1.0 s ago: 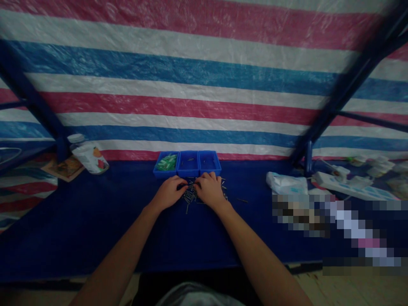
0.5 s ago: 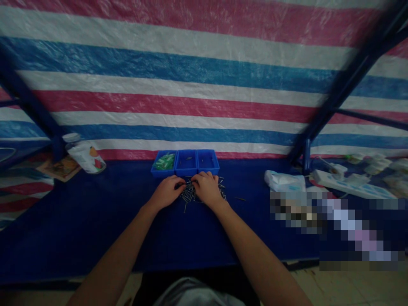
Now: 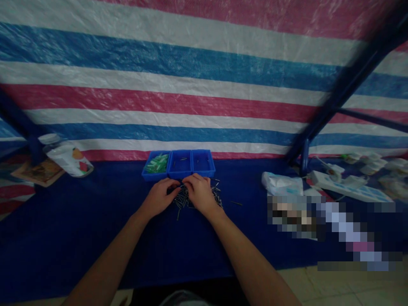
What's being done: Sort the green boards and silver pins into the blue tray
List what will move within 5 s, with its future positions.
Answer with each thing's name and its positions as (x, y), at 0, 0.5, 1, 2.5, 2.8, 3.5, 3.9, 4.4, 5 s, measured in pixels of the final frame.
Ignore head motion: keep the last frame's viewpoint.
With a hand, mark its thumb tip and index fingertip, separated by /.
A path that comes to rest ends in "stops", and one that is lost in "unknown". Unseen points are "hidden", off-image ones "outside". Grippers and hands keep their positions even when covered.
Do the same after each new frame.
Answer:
silver pin: hidden hidden hidden hidden hidden (180, 182) (180, 181) (192, 169) hidden
left hand: (180, 188)/(182, 185) (180, 185)/(183, 186) (178, 184)/(180, 188) (176, 181)/(174, 188) (179, 190)/(179, 190) (176, 181)/(177, 181) (178, 181)/(177, 180) (176, 180)/(174, 177) (181, 196)/(181, 191)
right hand: (186, 182)/(181, 183) (186, 178)/(179, 178) (182, 187)/(173, 180) (202, 164)/(202, 170) (193, 172)/(193, 175) (183, 184)/(180, 180) (182, 181)/(182, 183) (196, 169)/(197, 171) (191, 177)/(190, 177)

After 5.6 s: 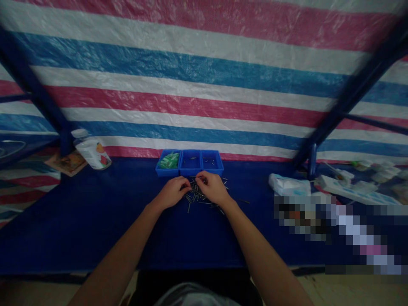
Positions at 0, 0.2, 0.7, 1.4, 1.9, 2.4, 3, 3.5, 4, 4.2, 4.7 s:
silver pin: hidden hidden hidden hidden (191, 178) (192, 178) (202, 171) hidden hidden hidden hidden
left hand: (190, 187)/(190, 189) (190, 189)/(191, 189) (190, 187)/(191, 190) (187, 190)/(188, 191) (188, 177)/(188, 178) (190, 179)/(190, 179) (184, 173)/(185, 172) (185, 180)/(186, 178) (186, 185)/(186, 187) (186, 184)/(186, 186) (188, 181)/(190, 183)
right hand: (197, 179)/(194, 178) (197, 179)/(194, 178) (196, 179)/(194, 179) (197, 178)/(194, 178) (194, 177)/(195, 181) (194, 177)/(195, 184) (203, 168)/(204, 175) (206, 165)/(204, 166) (202, 168)/(201, 170) (201, 170)/(199, 171) (194, 182)/(191, 177)

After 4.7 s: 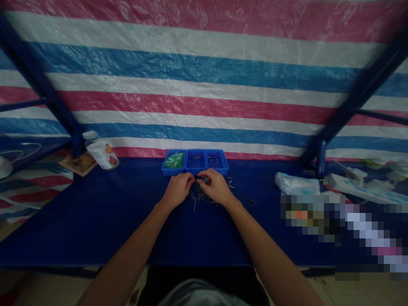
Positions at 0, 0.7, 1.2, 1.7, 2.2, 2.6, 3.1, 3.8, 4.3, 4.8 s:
silver pin: (196, 178) (196, 175) (217, 163) hidden hidden hidden hidden hidden hidden hidden
silver pin: hidden hidden hidden hidden hidden (196, 177) (197, 177) (198, 176) (212, 165) hidden
right hand: (199, 181)/(196, 177) (199, 180)/(193, 177) (219, 160)/(218, 168) (209, 164)/(206, 164) (207, 166)/(206, 168) (199, 173)/(200, 181) (198, 175)/(201, 183) (199, 176)/(199, 176) (213, 164)/(213, 172) (203, 167)/(201, 168)

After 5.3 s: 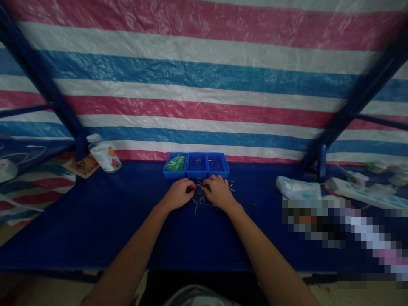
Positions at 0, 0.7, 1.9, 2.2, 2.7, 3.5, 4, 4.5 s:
silver pin: hidden hidden (199, 180) (201, 177) (217, 174) hidden hidden hidden
left hand: (192, 191)/(197, 191) (191, 186)/(193, 187) (198, 184)/(198, 189) (199, 183)/(197, 186) (197, 182)/(195, 185) (193, 182)/(193, 184) (192, 192)/(195, 190) (191, 194)/(194, 194)
right hand: (203, 188)/(203, 186) (206, 185)/(205, 185) (202, 179)/(198, 178) (206, 174)/(205, 173) (220, 165)/(223, 173) (207, 183)/(207, 183) (205, 184)/(205, 185) (201, 186)/(200, 188)

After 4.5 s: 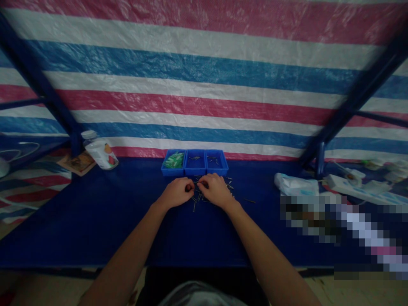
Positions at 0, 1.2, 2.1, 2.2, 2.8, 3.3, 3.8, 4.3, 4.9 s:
left hand: (190, 191)/(193, 191) (188, 190)/(191, 187) (192, 179)/(190, 179) (192, 178)/(189, 178) (193, 178)/(189, 177) (194, 180)/(191, 177) (195, 181)/(192, 178) (194, 179)/(190, 177) (191, 175)/(187, 173)
right hand: (199, 183)/(199, 185) (199, 183)/(198, 184) (195, 184)/(195, 185) (196, 181)/(195, 183) (197, 178)/(196, 180) (198, 177)/(196, 176) (199, 177)/(196, 177) (199, 176)/(197, 176) (199, 174)/(198, 176)

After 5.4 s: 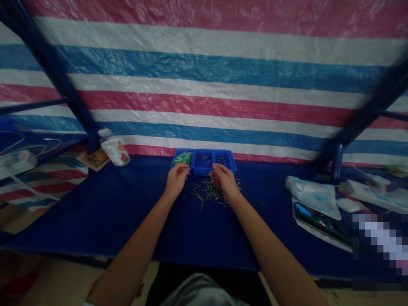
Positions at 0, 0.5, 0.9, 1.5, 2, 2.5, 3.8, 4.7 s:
left hand: (189, 168)/(189, 169) (197, 183)/(198, 183) (200, 179)/(202, 181) (204, 178)/(200, 176) (203, 178)/(201, 175) (202, 176)/(201, 174) (194, 181)/(196, 181) (184, 194)/(188, 189)
right hand: (213, 165)/(211, 167) (206, 185)/(205, 181) (204, 182)/(203, 179) (203, 180)/(199, 178) (205, 180)/(199, 175) (207, 179)/(198, 175) (212, 171)/(211, 172) (211, 174)/(207, 176)

